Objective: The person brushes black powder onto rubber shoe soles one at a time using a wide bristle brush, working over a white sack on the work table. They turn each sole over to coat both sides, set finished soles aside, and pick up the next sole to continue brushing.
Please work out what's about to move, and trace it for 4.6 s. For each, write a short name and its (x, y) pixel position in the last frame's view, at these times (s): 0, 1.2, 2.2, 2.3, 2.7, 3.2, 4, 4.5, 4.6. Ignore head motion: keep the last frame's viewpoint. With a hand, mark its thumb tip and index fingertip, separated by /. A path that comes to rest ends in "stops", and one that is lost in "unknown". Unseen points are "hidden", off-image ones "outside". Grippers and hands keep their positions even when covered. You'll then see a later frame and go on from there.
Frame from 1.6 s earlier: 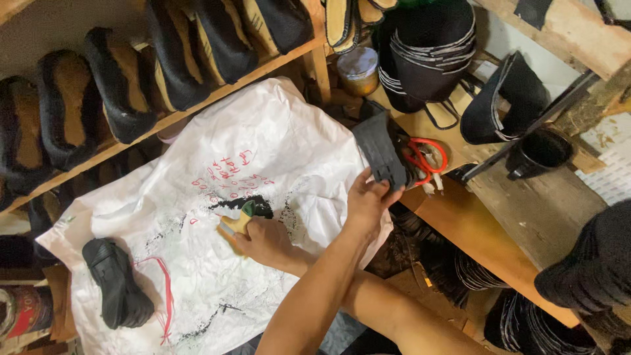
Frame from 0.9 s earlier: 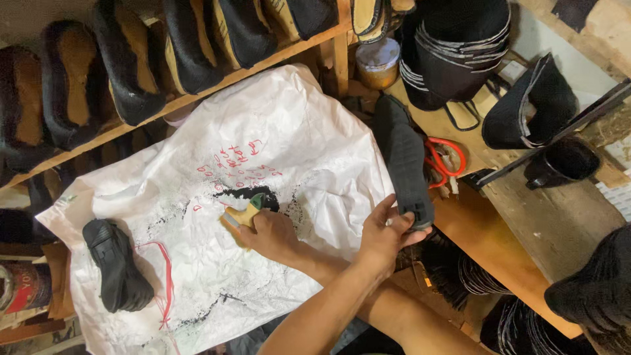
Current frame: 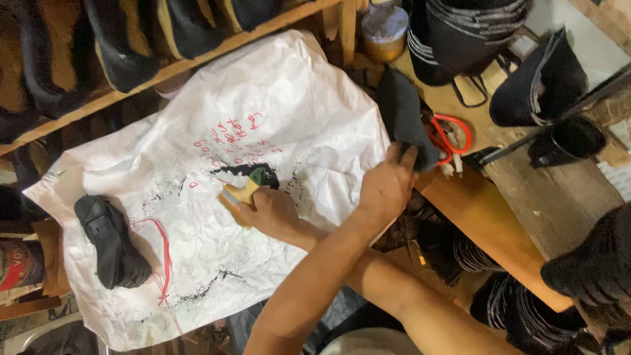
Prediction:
wide bristle brush with green-tipped wooden handle: (245, 192) (240, 174) (240, 156) (221, 171) (188, 199) (179, 140) (201, 230) (189, 197) (186, 156)
black rubber shoe sole: (406, 118) (370, 135) stops
black rubber shoe sole: (109, 241) (112, 214) (204, 214) (207, 217) (208, 221) (202, 212) (194, 193) (203, 200) (204, 204)
left hand: (413, 176)/(411, 147) (114, 184)/(92, 182) (202, 265)/(196, 251) (211, 264)/(206, 248) (214, 261)/(207, 246) (206, 262)/(204, 246) (195, 245)/(201, 229) (212, 250)/(208, 237) (212, 249)/(207, 236)
right hand: (240, 206)/(256, 207) (234, 185)/(252, 185) (229, 175)/(247, 173) (214, 192)/(230, 190) (186, 204)/(199, 194) (177, 159)/(193, 153) (206, 243)/(200, 235) (190, 209)/(199, 197) (188, 188)/(206, 179)

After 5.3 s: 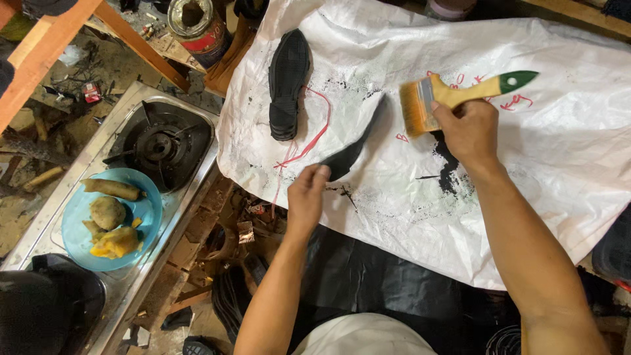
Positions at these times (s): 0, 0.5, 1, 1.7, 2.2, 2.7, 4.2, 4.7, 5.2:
wide bristle brush with green-tipped wooden handle: (456, 97) (378, 129) (386, 98) (439, 88) (363, 124) (393, 99) (410, 174) (412, 177) (437, 168)
black rubber shoe sole: (355, 146) (353, 148) (355, 149) (353, 140) (343, 157) (348, 153) (609, 254) (606, 246) (604, 248)
left hand: (327, 171)/(325, 167) (327, 188)/(328, 173) (324, 186)/(326, 172) (317, 173)/(324, 172) (318, 189)/(323, 182) (320, 188)/(326, 182) (573, 279)/(568, 252) (575, 277)/(561, 257) (512, 201)/(512, 178)
right hand: (433, 106)/(439, 107) (364, 144)/(373, 142) (375, 112)/(387, 113) (419, 99)/(421, 101) (360, 136)/(366, 131) (393, 103)/(405, 109) (404, 188)/(408, 193) (407, 187)/(410, 196) (424, 169)/(449, 172)

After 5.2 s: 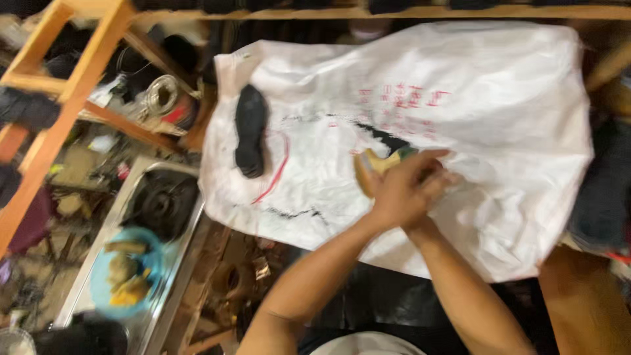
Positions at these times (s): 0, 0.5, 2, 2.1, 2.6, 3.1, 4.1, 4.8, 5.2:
wide bristle brush with green-tipped wooden handle: (383, 166) (381, 161) (318, 181) (319, 164) (313, 157) (330, 115) (319, 188) (326, 150) (333, 104)
black rubber shoe sole: (250, 128) (245, 119) (327, 157) (327, 156) (324, 160) (318, 168) (330, 144) (308, 165) (298, 178)
left hand: (446, 181)/(445, 160) (254, 155)/(240, 139) (300, 206)/(305, 191) (301, 205)/(306, 190) (300, 205)/(304, 192) (294, 205)/(299, 192) (304, 191)/(309, 179) (296, 209)/(289, 192) (273, 202)/(281, 203)
right hand: (369, 170)/(396, 168) (372, 167)/(386, 176) (316, 182)/(327, 177) (313, 182)/(322, 176) (301, 179)/(307, 167) (329, 121)/(344, 121) (318, 194)/(322, 181) (322, 161)/(341, 160) (316, 121)/(323, 118)

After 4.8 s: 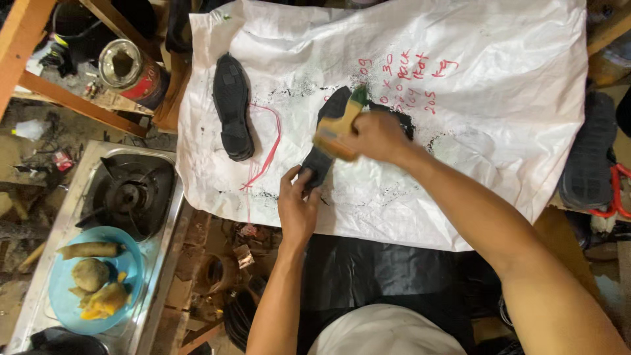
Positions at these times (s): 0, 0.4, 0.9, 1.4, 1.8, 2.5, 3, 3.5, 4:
wide bristle brush with green-tipped wooden handle: (343, 123) (358, 72) (341, 81) (334, 131) (322, 118) (372, 68) (365, 107) (399, 91) (385, 145)
black rubber shoe sole: (325, 140) (310, 156) (312, 149) (323, 131) (319, 139) (337, 155) (334, 164) (330, 165) (336, 192)
left hand: (316, 188)/(305, 170) (285, 183)/(292, 183) (289, 191)/(292, 186) (295, 176)/(304, 170) (301, 174)/(305, 170) (306, 201)/(305, 184) (308, 199)/(304, 185) (292, 203)/(290, 190) (319, 236)/(313, 179)
right hand: (340, 135)/(358, 133) (341, 91)/(344, 88) (331, 98)/(345, 105) (326, 153)/(335, 145) (321, 130)/(330, 126) (356, 86)/(363, 87) (361, 116)/(376, 116) (387, 104)/(397, 106) (376, 153)/(386, 160)

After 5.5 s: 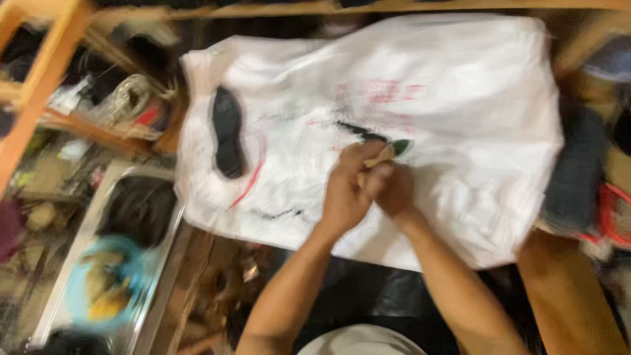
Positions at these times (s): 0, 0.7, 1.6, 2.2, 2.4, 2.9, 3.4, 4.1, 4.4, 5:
wide bristle brush with green-tipped wooden handle: (383, 157) (375, 154) (338, 110) (325, 166) (310, 169) (309, 163) (318, 105) (326, 97) (341, 98) (295, 136)
black rubber shoe sole: (227, 131) (245, 125) (315, 173) (316, 156) (319, 154) (317, 156) (313, 162) (309, 159) (308, 148) (300, 161)
left hand: (383, 174)/(377, 148) (222, 154)/(242, 159) (288, 216)/(290, 201) (287, 206)/(292, 190) (290, 204)/(296, 188) (291, 206)/(294, 190) (286, 207)/(289, 191) (282, 204)/(279, 186) (283, 200)/(283, 189) (278, 202)/(280, 188)
right hand: (378, 161)/(374, 170) (361, 161)/(374, 170) (332, 122)/(345, 123) (316, 182)/(323, 175) (310, 187)/(314, 178) (309, 173)/(322, 165) (308, 123)/(327, 128) (326, 107)/(334, 103) (328, 110)/(334, 103) (285, 157)/(295, 151)

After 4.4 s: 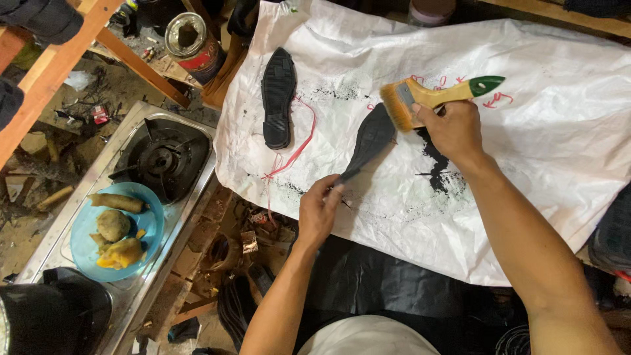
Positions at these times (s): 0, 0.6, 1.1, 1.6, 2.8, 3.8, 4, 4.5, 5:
wide bristle brush with green-tipped wooden handle: (432, 99) (367, 127) (386, 103) (426, 95) (371, 117) (386, 88) (387, 98) (424, 101) (359, 112)
black rubber shoe sole: (368, 141) (349, 151) (348, 152) (347, 147) (352, 154) (351, 151) (349, 156) (339, 159) (323, 162)
left hand: (337, 189)/(335, 177) (324, 189)/(324, 175) (323, 186)/(323, 174) (318, 179)/(321, 176) (321, 191)/(323, 178) (319, 191)/(320, 179) (318, 191)/(319, 178) (312, 186)/(317, 185) (297, 194)/(303, 194)
right hand: (415, 108)/(420, 101) (353, 146)/(361, 142) (378, 108)/(393, 114) (411, 105)/(416, 105) (366, 130)/(369, 130) (367, 104)/(382, 112) (378, 106)/(391, 112) (405, 108)/(406, 109) (351, 124)/(363, 129)

